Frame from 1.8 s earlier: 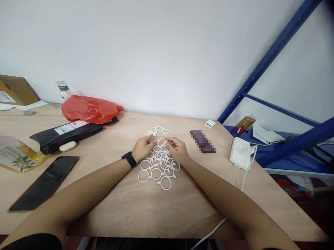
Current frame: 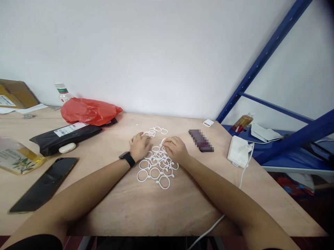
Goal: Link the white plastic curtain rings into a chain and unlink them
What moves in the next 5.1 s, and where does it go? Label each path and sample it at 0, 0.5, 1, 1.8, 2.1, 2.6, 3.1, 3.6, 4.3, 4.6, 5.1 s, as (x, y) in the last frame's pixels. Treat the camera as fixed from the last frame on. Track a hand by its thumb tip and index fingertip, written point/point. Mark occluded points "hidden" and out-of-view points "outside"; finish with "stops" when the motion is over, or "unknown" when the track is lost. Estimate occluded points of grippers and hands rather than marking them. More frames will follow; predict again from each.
white plastic curtain ring: (147, 135) (153, 138) (160, 142) (159, 146) (159, 146) hidden hidden hidden hidden hidden hidden
white plastic curtain ring: hidden hidden (149, 134) (149, 134) (149, 134) (149, 135) (151, 138) (152, 134) (160, 144) (159, 145) (159, 147)
left hand: (152, 143)/(151, 138) (153, 142)/(154, 140) (160, 151)/(164, 149) (159, 148)/(159, 147) (159, 148)/(159, 148) (152, 141)/(154, 135) (150, 141)/(152, 138) (151, 137)/(152, 136) (160, 150)/(160, 149) (160, 150)/(160, 150) (159, 149)/(161, 148)
right hand: (166, 146)/(161, 146) (161, 147)/(159, 145) (166, 141)/(164, 139) (162, 147)/(159, 147) (162, 147)/(159, 148) (166, 144)/(163, 145) (165, 145)/(163, 145) (165, 144)/(162, 143) (163, 145)/(161, 143) (162, 147)/(160, 147) (162, 148)/(160, 147)

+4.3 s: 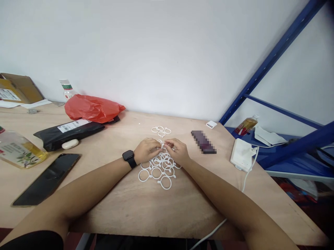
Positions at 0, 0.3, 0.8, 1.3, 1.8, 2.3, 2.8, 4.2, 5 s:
white plastic curtain ring: (161, 134) (161, 134) (161, 134) (161, 134) (161, 134) (161, 134) (164, 137) (166, 145) hidden
right hand: (166, 145)/(163, 143) (164, 147)/(162, 146) (164, 148)/(162, 147) (163, 148)/(162, 147) (164, 146)/(162, 147) (172, 140)/(166, 133) (166, 139)/(162, 139) (167, 135)/(164, 131) (166, 137)/(168, 131)

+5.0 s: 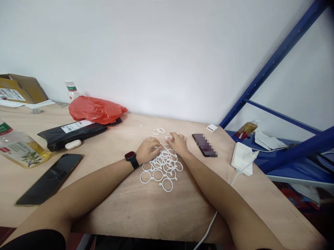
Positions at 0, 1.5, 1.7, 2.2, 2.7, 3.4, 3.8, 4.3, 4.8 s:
white plastic curtain ring: (162, 131) (162, 131) (162, 130) (169, 136) (174, 145) (163, 146) (163, 147) hidden hidden
white plastic curtain ring: (156, 132) (156, 132) (156, 132) (168, 138) (180, 142) hidden hidden (174, 143) (174, 143)
right hand: (168, 140)/(169, 133) (167, 135)/(164, 132) (164, 137)/(159, 130) (172, 142)/(169, 140) (181, 144)/(177, 141) (164, 148)/(163, 147) (164, 149)/(165, 148) (173, 143)/(172, 139) (176, 141)/(173, 139)

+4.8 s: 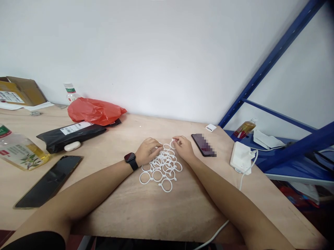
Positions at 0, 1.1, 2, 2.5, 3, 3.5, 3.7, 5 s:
white plastic curtain ring: (166, 185) (166, 185) (166, 185) (166, 193) (168, 195) stops
white plastic curtain ring: (157, 176) (157, 176) (157, 176) (158, 181) (158, 186) stops
white plastic curtain ring: (178, 167) (178, 167) (178, 167) (182, 173) stops
white plastic curtain ring: (173, 144) (163, 148) hidden hidden hidden hidden hidden hidden
left hand: (162, 149)/(163, 147) (162, 149)/(162, 149) (163, 147)/(161, 151) (162, 147)/(156, 156) (163, 149)/(159, 156) (160, 145)/(161, 145) (159, 146)/(161, 146) (161, 148)/(164, 150)
right hand: (175, 142)/(172, 140) (165, 149)/(163, 149) (162, 152)/(158, 147) (165, 156)/(159, 154) (166, 154)/(161, 153) (165, 150)/(162, 150) (165, 155)/(163, 154) (164, 149)/(163, 150)

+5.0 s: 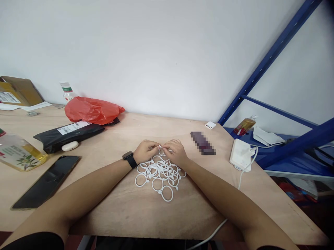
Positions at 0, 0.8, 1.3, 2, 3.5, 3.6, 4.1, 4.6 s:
white plastic curtain ring: (162, 151) (158, 148) (158, 147) (164, 140) (168, 141) stops
left hand: (160, 147)/(163, 148) (155, 149)/(159, 150) (155, 147)/(160, 148) (154, 142)/(158, 138) (160, 146)/(162, 145) (160, 146)/(162, 144) (158, 147)/(161, 145) (156, 148)/(159, 150)

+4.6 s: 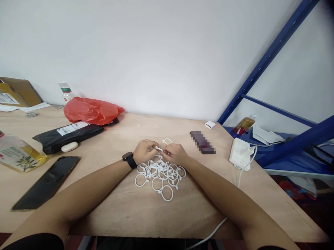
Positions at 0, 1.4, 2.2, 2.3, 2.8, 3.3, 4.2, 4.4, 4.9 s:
white plastic curtain ring: (159, 149) (163, 139) stops
left hand: (156, 148)/(159, 150) (160, 150)/(162, 148) (158, 152)/(161, 150) (158, 152)/(160, 151) (157, 152)/(159, 151) (157, 151)/(159, 151) (156, 143)/(157, 144) (157, 143)/(159, 143) (159, 147)/(163, 146)
right hand: (161, 152)/(163, 154) (164, 149)/(163, 150) (162, 151)/(162, 152) (161, 152)/(161, 153) (160, 152)/(160, 154) (160, 152)/(160, 154) (165, 149)/(160, 144) stops

